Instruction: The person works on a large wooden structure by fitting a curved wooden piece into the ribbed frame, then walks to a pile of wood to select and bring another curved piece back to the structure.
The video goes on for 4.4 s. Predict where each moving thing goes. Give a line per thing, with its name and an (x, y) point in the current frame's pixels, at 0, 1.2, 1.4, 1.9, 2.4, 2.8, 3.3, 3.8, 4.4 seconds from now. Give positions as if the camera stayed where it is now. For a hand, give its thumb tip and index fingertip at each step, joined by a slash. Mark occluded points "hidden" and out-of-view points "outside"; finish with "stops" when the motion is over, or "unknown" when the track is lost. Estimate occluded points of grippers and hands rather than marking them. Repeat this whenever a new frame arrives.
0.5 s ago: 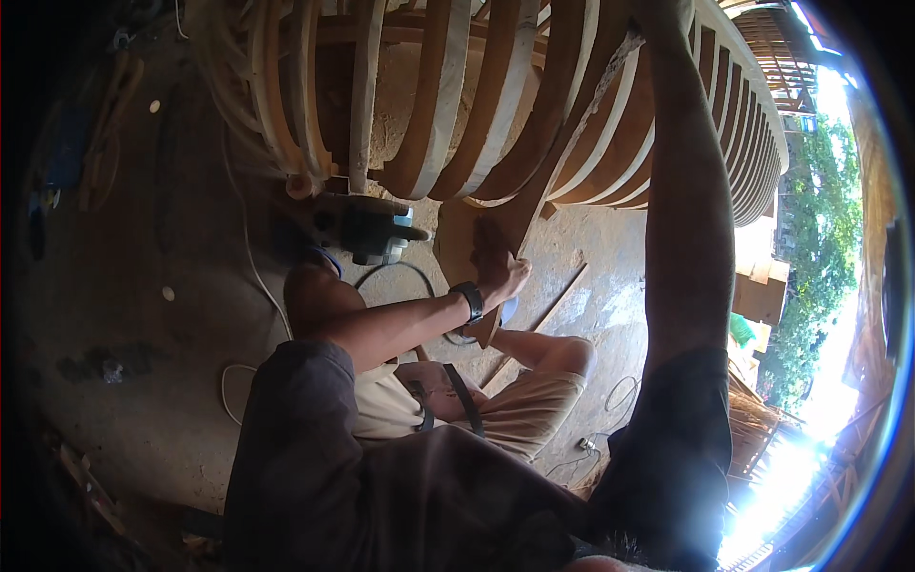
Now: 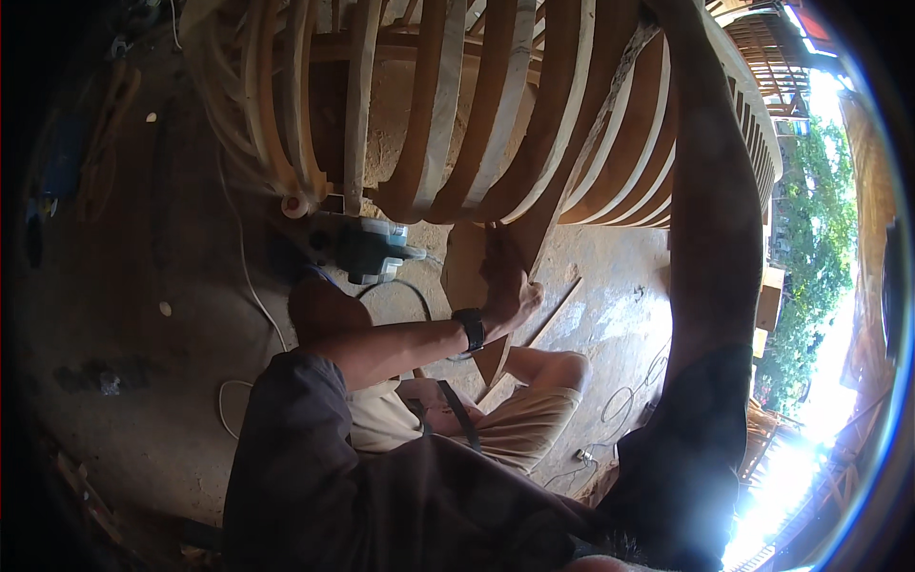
curved wooden piece with bark edge: (536, 214) (539, 213) (542, 215) (521, 209) (503, 223) (572, 285) (691, 402) (671, 497) outside
small dark marker pen: hidden hidden hidden hidden (627, 416) (582, 442) (632, 458) (606, 432) (589, 453)
left hand: (528, 286)/(520, 288) (524, 282)/(513, 293) (521, 279)/(511, 291) (514, 276)/(503, 264) (495, 277)/(483, 264) (523, 347)/(546, 292) (630, 444)/(692, 392) (607, 545)/(709, 468) outside
right hand: outside outside outside (666, 26)/(659, 32) (633, 400)/(627, 394) (586, 437)/(586, 434) (641, 449)/(642, 439) (606, 430)/(614, 406) (574, 466)/(588, 425)

